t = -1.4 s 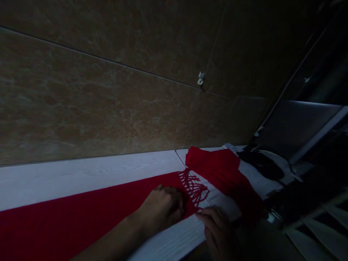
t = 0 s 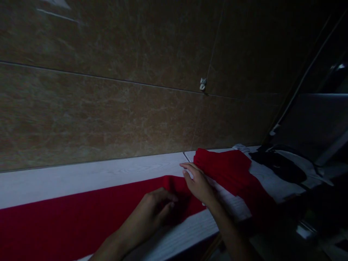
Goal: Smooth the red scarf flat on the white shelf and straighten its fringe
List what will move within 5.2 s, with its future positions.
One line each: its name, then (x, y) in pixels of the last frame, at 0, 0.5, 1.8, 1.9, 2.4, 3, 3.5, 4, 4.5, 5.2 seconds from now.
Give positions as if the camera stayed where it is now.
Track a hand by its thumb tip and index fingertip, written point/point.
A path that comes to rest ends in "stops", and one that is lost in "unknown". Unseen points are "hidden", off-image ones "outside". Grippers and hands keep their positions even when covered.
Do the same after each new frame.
long red fringed scarf: (84, 221) (83, 222) (98, 216) (99, 215) (94, 218) (54, 231) (46, 233) (74, 226) (79, 224) (62, 229)
left hand: (170, 204)/(176, 205) (154, 198)/(157, 203) (156, 199)/(159, 206) (156, 199)/(159, 206) (154, 200)/(157, 205) (154, 200)/(156, 205) (153, 194)/(155, 196) (154, 199)/(156, 201) stops
right hand: (185, 173)/(179, 169) (188, 218)/(181, 214) (193, 168)/(190, 170) (193, 168)/(189, 168) (195, 179)/(195, 181) (195, 190)/(195, 194) (207, 182)/(203, 181) (187, 185)/(181, 177) (195, 213)/(188, 193) (187, 194)/(193, 197)

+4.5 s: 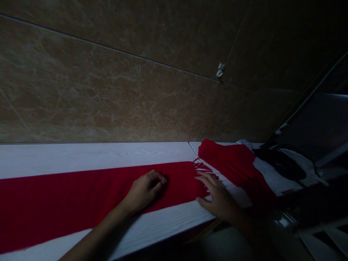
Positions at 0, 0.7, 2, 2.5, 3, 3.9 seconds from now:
long red fringed scarf: (92, 199) (77, 202) (81, 201) (56, 205) (43, 204) (56, 204)
left hand: (162, 182)/(164, 185) (162, 182)/(165, 184) (163, 183)/(166, 185) (153, 170)/(159, 164) (146, 171)/(150, 161) unknown
right hand: (201, 197)/(195, 179) (194, 180)/(199, 184) (191, 166)/(186, 162) (166, 179)/(163, 166) (154, 180)/(154, 167) (194, 176)/(198, 177)

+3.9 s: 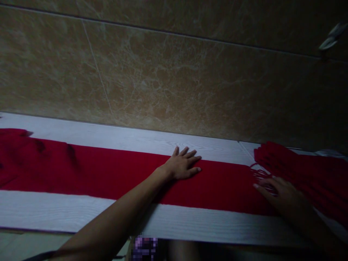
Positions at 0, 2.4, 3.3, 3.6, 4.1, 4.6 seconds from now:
long red fringed scarf: (128, 173) hidden (131, 171) (149, 168) (145, 169) (148, 168)

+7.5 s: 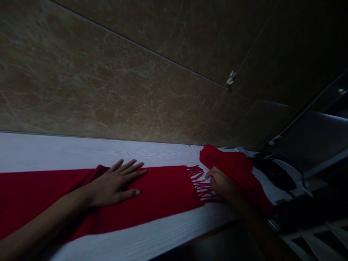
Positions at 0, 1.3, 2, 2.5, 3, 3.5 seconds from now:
long red fringed scarf: (76, 194) (68, 196) (63, 196) (31, 206) (34, 204) (31, 205)
right hand: (211, 180)/(202, 180) (204, 199)/(202, 205) (206, 206)/(203, 212) (197, 196)/(193, 191) (163, 199)/(162, 179) (162, 185)/(163, 168)

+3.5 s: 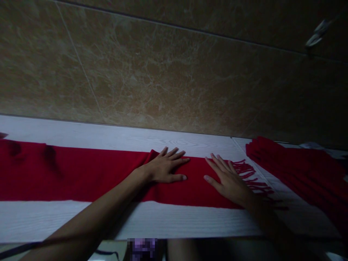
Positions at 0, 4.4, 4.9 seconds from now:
long red fringed scarf: (119, 173) (119, 171) (128, 172)
left hand: (187, 181)/(190, 160) (44, 141)/(49, 137) unknown
right hand: (206, 175)/(206, 159) (223, 177)/(220, 162) (219, 179)/(218, 162)

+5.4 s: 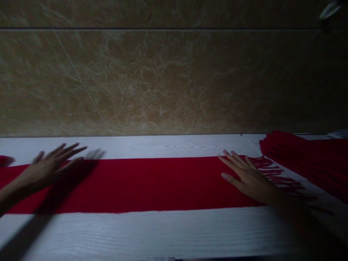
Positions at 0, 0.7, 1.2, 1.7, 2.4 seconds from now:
long red fringed scarf: (130, 185) (124, 186) (133, 184) (150, 179) (152, 180)
left hand: (80, 163)/(82, 150) (147, 181)/(150, 161) (185, 184)/(184, 162) (208, 178)/(205, 160) (208, 177)/(204, 160)
right hand: (222, 175)/(218, 159) (203, 174)/(201, 158) (195, 176)/(196, 160) (230, 172)/(224, 160) (283, 167)/(275, 179)

